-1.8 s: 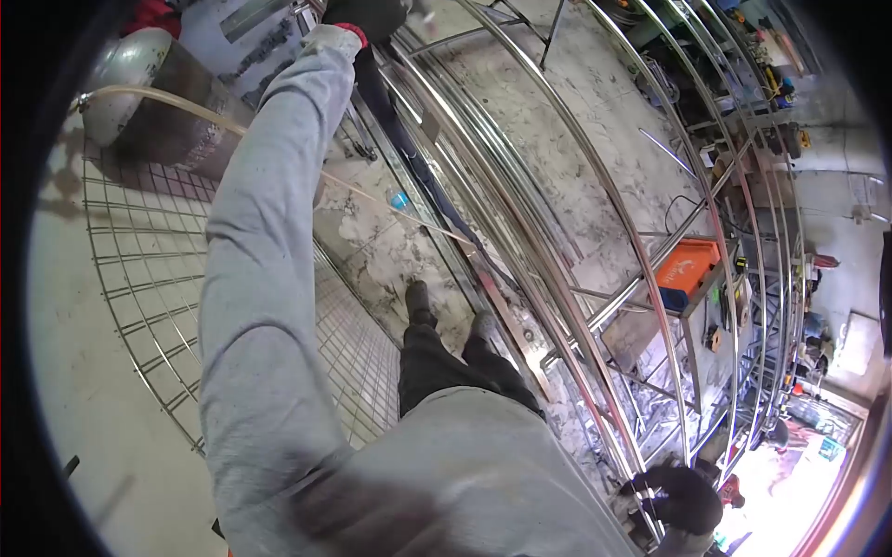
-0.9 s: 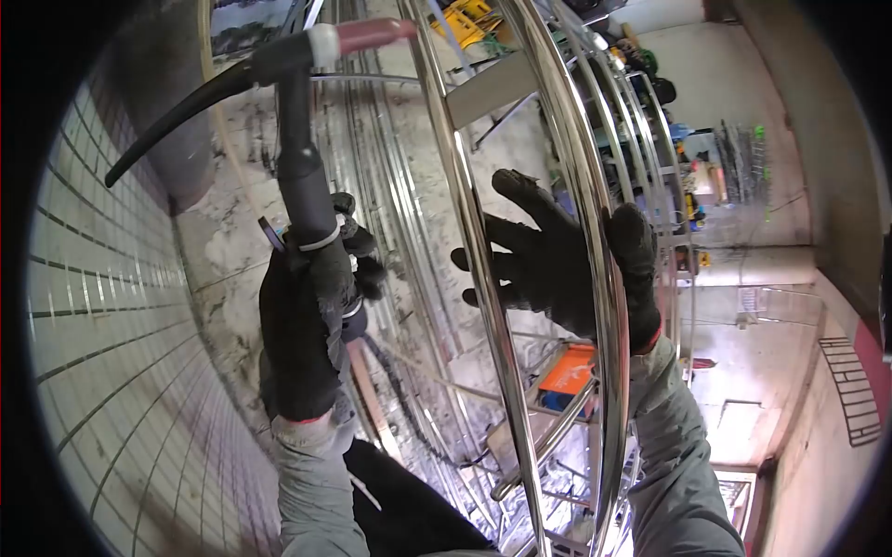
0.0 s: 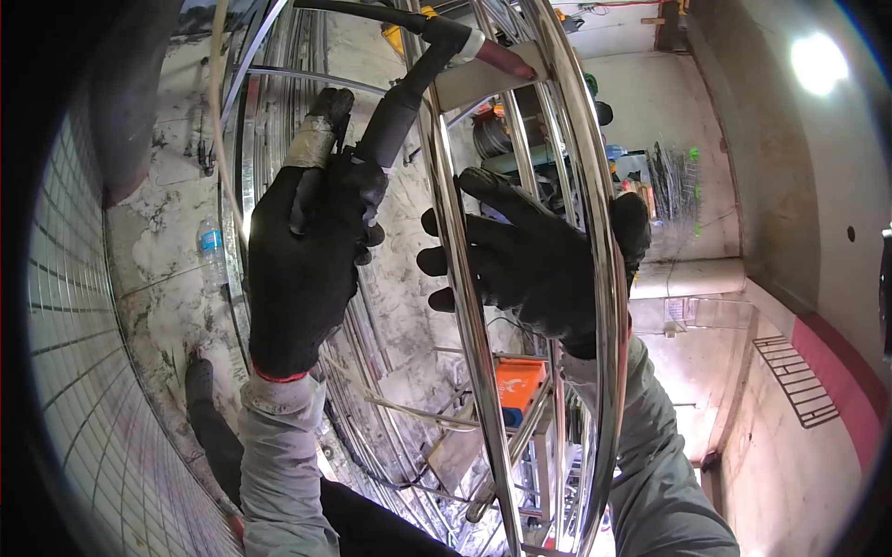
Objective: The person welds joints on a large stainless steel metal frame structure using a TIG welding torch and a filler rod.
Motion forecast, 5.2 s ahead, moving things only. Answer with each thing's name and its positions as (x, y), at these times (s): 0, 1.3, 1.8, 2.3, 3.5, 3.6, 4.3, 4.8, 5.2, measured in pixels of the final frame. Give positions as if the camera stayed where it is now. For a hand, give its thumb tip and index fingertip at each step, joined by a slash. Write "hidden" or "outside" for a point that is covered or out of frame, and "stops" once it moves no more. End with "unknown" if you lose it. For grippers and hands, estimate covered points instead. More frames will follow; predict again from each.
black TIG welding torch with pink nozzle: (389, 123) (408, 129) (411, 135) (411, 134) (415, 113) stops
left hand: (358, 168)/(363, 180) (385, 191)/(381, 193) (392, 207)/(369, 138) (391, 198)/(386, 190) (403, 160)/(413, 165) (401, 157)/(409, 161) (406, 156)/(411, 157) (411, 170)/(398, 107) (403, 160)/(410, 170)

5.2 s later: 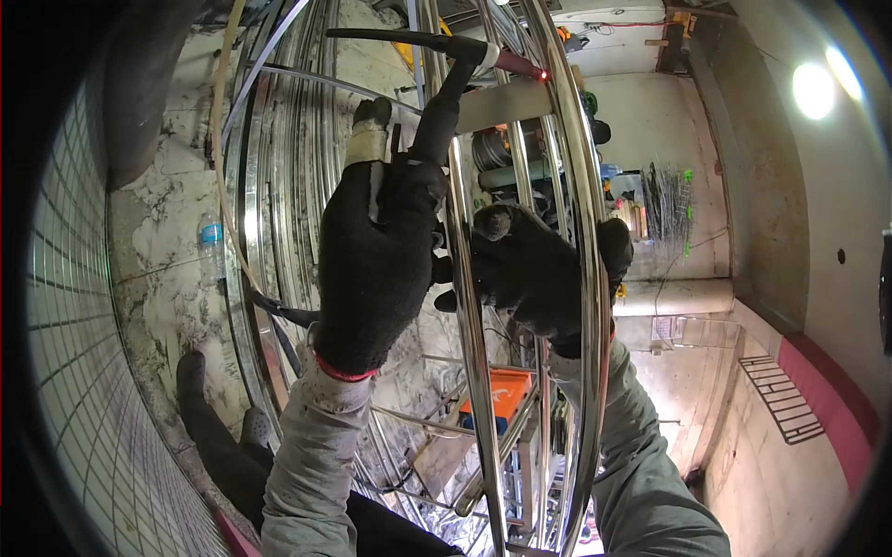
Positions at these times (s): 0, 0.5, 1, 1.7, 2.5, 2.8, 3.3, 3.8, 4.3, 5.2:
black TIG welding torch with pink nozzle: (435, 131) (374, 141) (320, 160) (471, 130) (647, 345) (643, 343) (613, 388) outside outside outside
left hand: (420, 176)/(424, 185) (360, 197)/(367, 189) (301, 206)/(293, 176) (458, 152)/(452, 174) (651, 370)/(624, 359) (649, 368)/(616, 354) (666, 360)/(633, 343) outside outside outside
right hand: (620, 219)/(484, 213) (616, 222)/(488, 224) (619, 225)/(482, 223) (616, 424)/(605, 369) outside outside outside/(539, 550) outside/(515, 551) outside/(521, 550) outside/(521, 548)

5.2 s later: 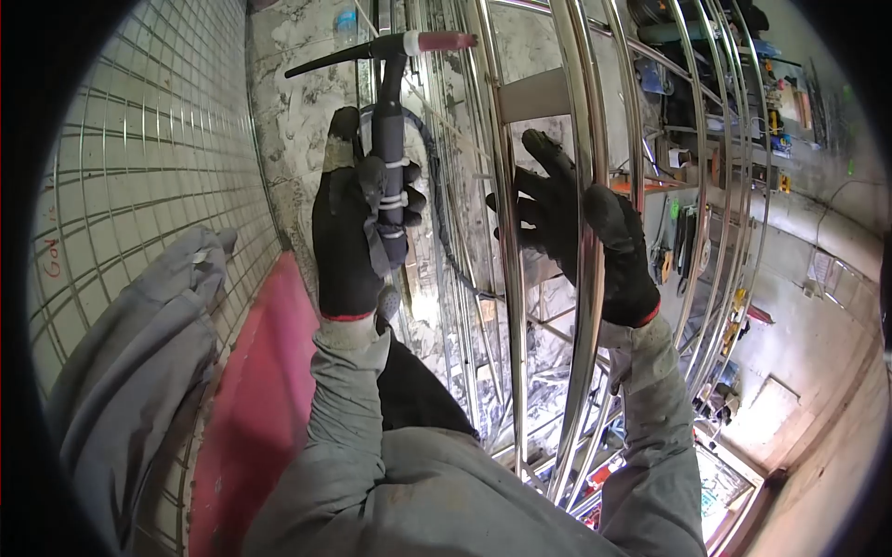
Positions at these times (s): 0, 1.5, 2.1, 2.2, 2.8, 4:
black TIG welding torch with pink nozzle: (387, 134) (460, 132) (465, 139) (469, 136) (466, 132) (460, 133)
left hand: (349, 170)/(365, 131) (429, 162)/(438, 123) (440, 170)/(452, 129) (442, 170)/(454, 129) (442, 167)/(457, 137) (439, 164)/(449, 131)
right hand: (589, 203)/(543, 158) (639, 171)/(504, 156) (631, 177)/(499, 161) stops

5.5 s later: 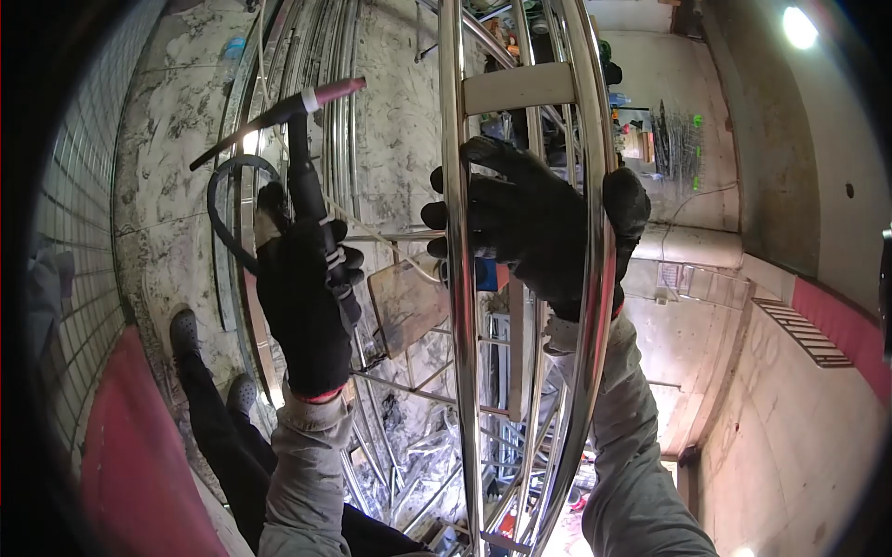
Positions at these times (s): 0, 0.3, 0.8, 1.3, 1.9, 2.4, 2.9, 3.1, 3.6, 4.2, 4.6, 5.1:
black TIG welding torch with pink nozzle: (305, 192) (303, 203) (268, 214) (319, 72) (400, 6) outside (431, 2) (431, 4) (419, 11) (409, 16) (406, 19) (400, 19)
left hand: (300, 233)/(310, 227) (297, 241)/(310, 239) (257, 258)/(314, 242) (312, 127)/(290, 61) outside/(354, 17) outside outside/(380, 4) outside/(380, 5) (395, 8)/(378, 5) (383, 18)/(355, 32) (377, 32)/(345, 53) (365, 21)/(339, 36)
right hand: (635, 167)/(472, 145) (629, 165)/(475, 148) (573, 265)/(525, 193) (529, 501)/(559, 441) (540, 487)/(563, 455) (536, 484)/(557, 456) (542, 483)/(560, 458) (542, 483)/(561, 458) (541, 485)/(559, 459) (536, 486)/(557, 459) (532, 490)/(553, 456) (536, 486)/(554, 463)

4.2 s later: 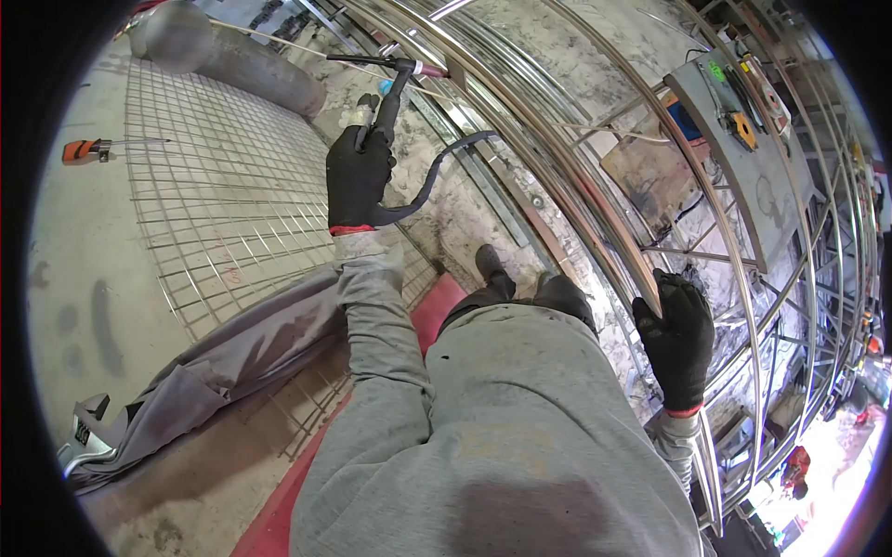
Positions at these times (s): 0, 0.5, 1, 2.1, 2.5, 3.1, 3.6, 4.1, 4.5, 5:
black TIG welding torch with pink nozzle: (387, 111) (389, 113) (389, 112) (408, 136) (415, 141) (365, 149) (508, 75) (670, 142) (662, 136) (669, 140)
left hand: (381, 131)/(386, 131) (387, 131)/(391, 141) (380, 134)/(385, 135) (403, 159)/(410, 160) (415, 165)/(419, 165) (362, 173)/(352, 151) (481, 100)/(501, 86) (658, 155)/(646, 158) (654, 153)/(637, 155) (690, 169)/(644, 111)
right hand: (644, 310)/(658, 284) (643, 314)/(655, 281) (641, 309)/(656, 288) (641, 311)/(655, 289) (640, 312)/(653, 289) (649, 315)/(661, 291) (698, 361)/(683, 353) (726, 416)/(725, 403) (692, 433)/(706, 414) (695, 461)/(710, 436)

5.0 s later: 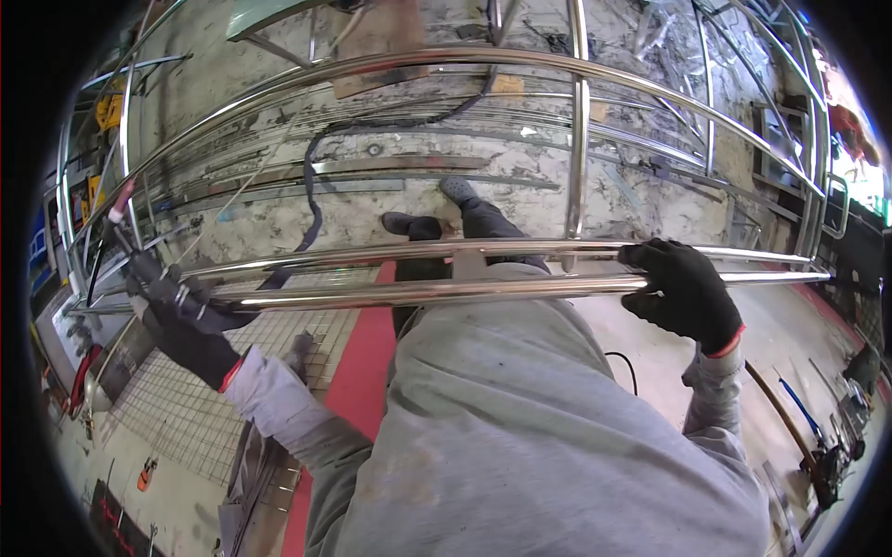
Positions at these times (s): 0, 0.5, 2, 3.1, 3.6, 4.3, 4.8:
black TIG welding torch with pink nozzle: (145, 267) (146, 264) (269, 364) (490, 316) (491, 297) (497, 311) (495, 314)
left hand: (143, 295)/(136, 275) (152, 288)/(146, 268) (241, 373)/(220, 359) (508, 344)/(501, 310) (510, 319)/(509, 284) (512, 326)/(481, 297) (511, 317)/(508, 301)
right hand: (635, 302)/(630, 253) (636, 290)/(626, 257) (709, 367)/(716, 358) (545, 259)/(498, 255) (546, 294)/(490, 259) (549, 297)/(494, 257) (548, 300)/(496, 275)

